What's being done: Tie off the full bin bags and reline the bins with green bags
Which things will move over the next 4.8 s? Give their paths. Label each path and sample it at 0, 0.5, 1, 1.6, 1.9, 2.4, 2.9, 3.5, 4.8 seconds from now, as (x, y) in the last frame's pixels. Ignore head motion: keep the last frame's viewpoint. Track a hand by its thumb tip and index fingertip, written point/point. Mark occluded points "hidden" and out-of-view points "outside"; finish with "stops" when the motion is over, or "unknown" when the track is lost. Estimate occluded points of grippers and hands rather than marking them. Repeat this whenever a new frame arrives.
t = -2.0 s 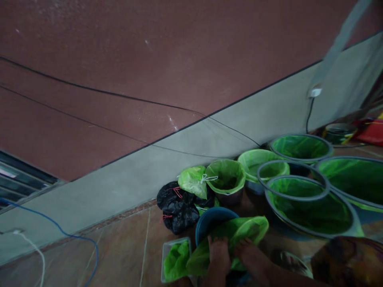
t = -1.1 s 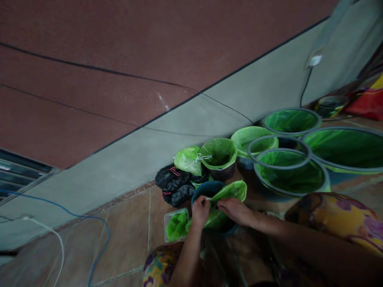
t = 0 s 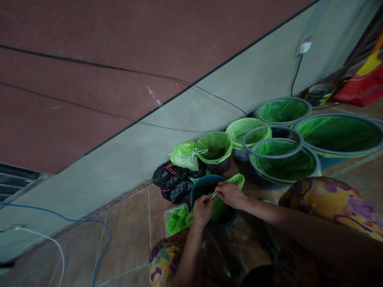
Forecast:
green bin bag with white drawstring: (219, 204) (215, 203) (216, 205) (218, 204) (218, 203) (212, 206) (209, 205) (204, 204) (213, 201)
left hand: (211, 200)/(214, 202) (210, 197)/(211, 198) (202, 190)/(202, 191) (203, 190)/(203, 191) (199, 191)/(199, 192) (198, 182)/(199, 183) (203, 175)/(202, 173) (195, 164)/(197, 162) (215, 188)/(215, 191)
right hand: (217, 193)/(217, 197) (212, 210)/(204, 185) (213, 197)/(211, 199) (204, 202)/(205, 200) (210, 199)/(209, 201) (207, 198)/(205, 184) (208, 191)/(205, 193) (199, 191)/(201, 196) unknown

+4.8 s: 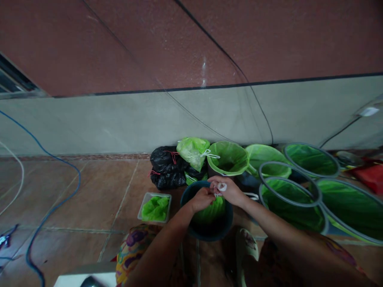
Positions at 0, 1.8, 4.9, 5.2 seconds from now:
left hand: (217, 198)/(216, 202) (213, 189)/(214, 191) (205, 183)/(201, 190) (210, 183)/(208, 189)

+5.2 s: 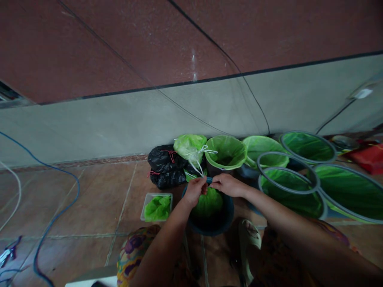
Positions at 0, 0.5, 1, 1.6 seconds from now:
left hand: (209, 179)/(207, 185) (215, 184)/(212, 188) (210, 183)/(208, 183) (206, 187)/(214, 183)
right hand: (211, 185)/(215, 191) (214, 166)/(208, 163) (213, 185)/(213, 189) (214, 184)/(211, 186)

